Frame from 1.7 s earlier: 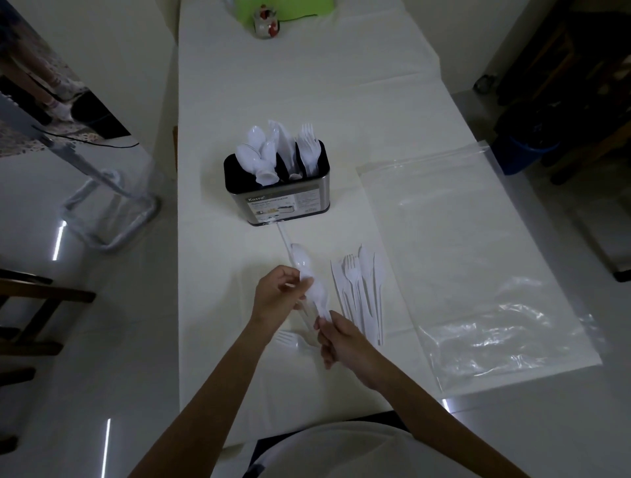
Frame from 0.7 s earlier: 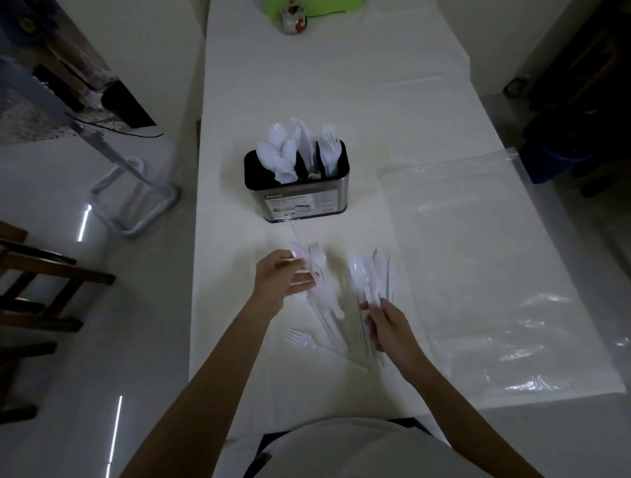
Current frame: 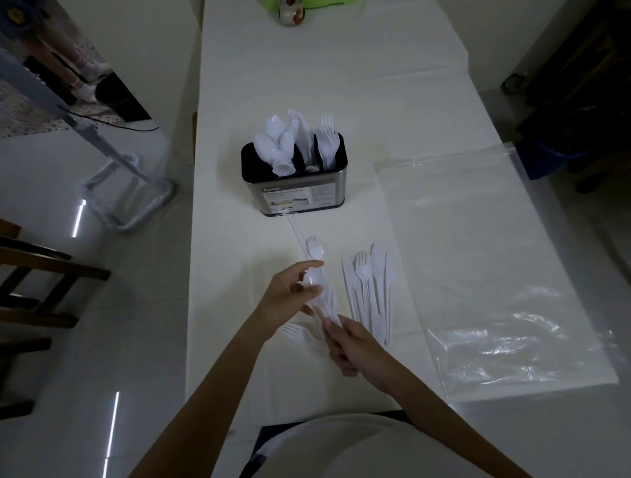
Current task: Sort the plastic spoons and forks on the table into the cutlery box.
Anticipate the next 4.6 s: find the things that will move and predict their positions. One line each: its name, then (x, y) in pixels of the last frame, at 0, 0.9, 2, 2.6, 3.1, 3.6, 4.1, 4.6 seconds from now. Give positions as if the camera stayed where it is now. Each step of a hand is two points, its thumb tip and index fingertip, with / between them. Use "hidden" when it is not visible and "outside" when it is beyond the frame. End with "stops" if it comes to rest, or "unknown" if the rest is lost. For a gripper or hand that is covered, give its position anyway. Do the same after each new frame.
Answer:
bunch of white plastic spoons: (328, 311) (337, 312) (296, 79) (270, 119) (270, 137) (268, 140) hidden hidden
bunch of white plastic knives: (381, 289) (381, 289) (381, 289) (381, 289) (381, 289) (381, 289) (378, 286) (373, 274)
left hand: (319, 282)/(323, 267) (322, 277)/(323, 276) (246, 166)/(248, 158) (244, 170)/(247, 157) (244, 169)/(248, 157) (243, 168)/(253, 159) (297, 255)/(310, 246) (284, 284)/(302, 273)
right hand: (324, 318)/(330, 338) (325, 304)/(326, 327) (305, 64)/(298, 58) (276, 111)/(263, 113) (287, 130)/(270, 128) (294, 143)/(274, 117) (379, 292)/(372, 290) (351, 297)/(365, 288)

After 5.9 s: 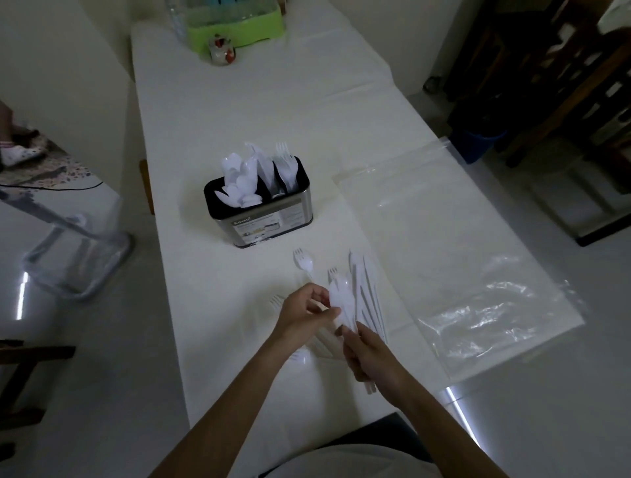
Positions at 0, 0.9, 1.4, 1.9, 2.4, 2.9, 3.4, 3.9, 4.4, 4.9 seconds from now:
bunch of white plastic knives: (350, 320) (378, 282) (383, 281) (388, 295) (376, 304) (401, 292) (388, 284) (400, 295) (387, 319) (373, 317)
white plastic knife: hidden (342, 283) (339, 298) (342, 293) (359, 294) hidden hidden hidden hidden hidden
white plastic knife: hidden (379, 297) (379, 297) (379, 297) (379, 297) (379, 297) (383, 311) (364, 306) (385, 327) hidden
white plastic fork: (336, 291) (358, 315) stops
left hand: (338, 307)/(331, 301) (341, 296)/(331, 295) (346, 288)/(348, 297) (346, 292)/(337, 281) (340, 277)/(337, 256) (356, 284)/(349, 264) (361, 283)/(344, 279) (345, 283)/(339, 268) (350, 292)/(353, 302) (346, 279)/(338, 256)
right hand: (342, 327)/(337, 343) (370, 296)/(381, 302) (389, 294)/(390, 308) (377, 297)/(365, 312) (367, 314)/(365, 332) (379, 302)/(388, 312) (384, 302)/(392, 306) (391, 307)/(393, 321) (374, 325)/(380, 347) (357, 320)/(352, 326)

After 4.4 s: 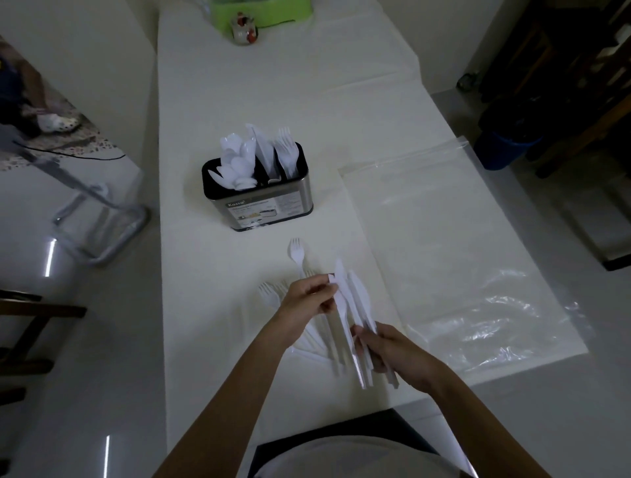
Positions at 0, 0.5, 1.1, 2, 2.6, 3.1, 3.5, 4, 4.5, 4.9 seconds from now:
bunch of white plastic knives: (367, 320) (353, 315) (349, 302) (358, 289) (331, 299) (316, 175) (279, 114) (280, 161) (270, 173) (264, 175)
left hand: (336, 288)/(337, 299) (332, 274)/(327, 249) (296, 228)/(333, 237) (261, 278)/(297, 262) (281, 215)/(332, 230) (169, 168)/(178, 151) (203, 178)/(212, 170) (203, 178)/(214, 168) (203, 178)/(213, 168) (204, 197)/(215, 190)
right hand: (356, 325)/(358, 348) (337, 317)/(331, 323) (319, 303)/(336, 314) (355, 252)/(357, 276) (302, 277)/(324, 298) (284, 140)/(295, 165) (247, 92)/(253, 116) (245, 155)/(250, 149) (263, 166)/(254, 146) (257, 170)/(253, 138)

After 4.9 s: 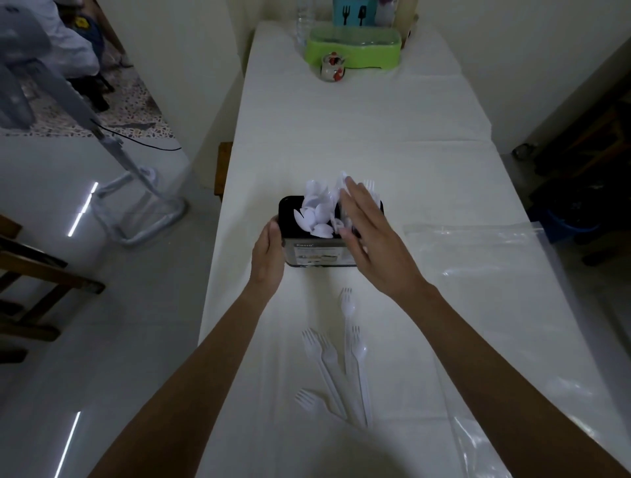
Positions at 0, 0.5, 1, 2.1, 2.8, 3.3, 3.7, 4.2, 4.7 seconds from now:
white plastic fork: (326, 412) (326, 412) (326, 412) (326, 412) (326, 412) (326, 412) (326, 412) (322, 430) (415, 431)
white plastic fork: (322, 369) (327, 370) (327, 370) (304, 357) (325, 384) (329, 395) hidden hidden hidden
white plastic fork: (337, 374) (337, 371) (336, 371) (312, 362) (328, 389) (332, 403) hidden hidden hidden
white plastic fork: (362, 370) (361, 361) (380, 358) (354, 325) (346, 388) (342, 409) (380, 419) (413, 420) (412, 409)
left hand: (275, 231)/(285, 224) (323, 335)/(301, 344) (319, 345)/(323, 349) (302, 350)/(298, 349) (315, 357)/(319, 341) (318, 364)/(318, 367) (313, 366)/(304, 392) (308, 394)/(301, 413) (363, 377)/(369, 382)
right hand: (348, 228)/(349, 193) (358, 377)/(369, 378) (380, 368)/(379, 376) (340, 333)/(355, 330) (339, 395)/(344, 420) (335, 411)/(314, 420) (373, 421)/(366, 441) (409, 429)/(406, 445) (407, 408)/(394, 432)

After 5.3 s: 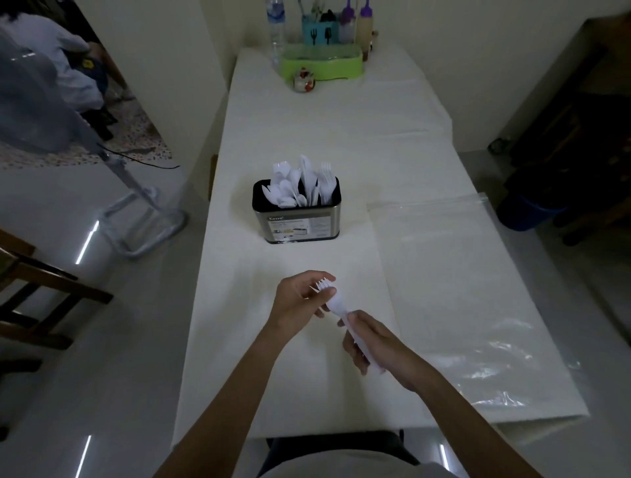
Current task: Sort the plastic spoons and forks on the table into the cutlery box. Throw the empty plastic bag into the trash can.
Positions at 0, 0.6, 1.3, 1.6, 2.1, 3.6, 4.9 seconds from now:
white plastic fork: (348, 324) (321, 297) (352, 160) (337, 179) (328, 190) hidden hidden
clear plastic zip bag: (463, 301) (463, 301) (463, 301) (463, 301) (463, 301) (439, 300) (430, 249)
left hand: (331, 292)/(334, 281) (317, 251)/(322, 243) (253, 200)/(259, 192) (254, 202)/(259, 192) (254, 203)/(258, 193) (436, 297)/(408, 277) (389, 246)/(387, 253)
right hand: (346, 314)/(340, 333) (315, 274)/(321, 286) (361, 151)/(353, 152) (344, 172)/(340, 172) (332, 188)/(331, 185) (521, 407)/(502, 356) (451, 200)/(453, 201)

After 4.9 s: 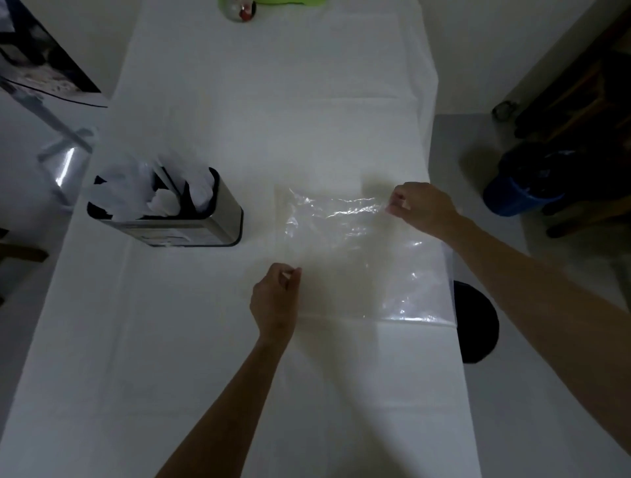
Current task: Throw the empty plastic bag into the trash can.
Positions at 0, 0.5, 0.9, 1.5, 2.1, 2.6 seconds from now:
clear plastic zip bag: (367, 258) (366, 257) (378, 253) (483, 310) (593, 363) (486, 349)
left hand: (294, 267)/(292, 274) (299, 261)/(273, 251) (330, 275)/(308, 273) (438, 314)/(432, 306) (563, 354)/(533, 335) (455, 346)/(446, 332)
right hand: (389, 207)/(393, 208) (383, 216)/(390, 210) (424, 235)/(426, 236) (560, 326)/(542, 314) (627, 370)/(620, 347) (508, 354)/(502, 350)

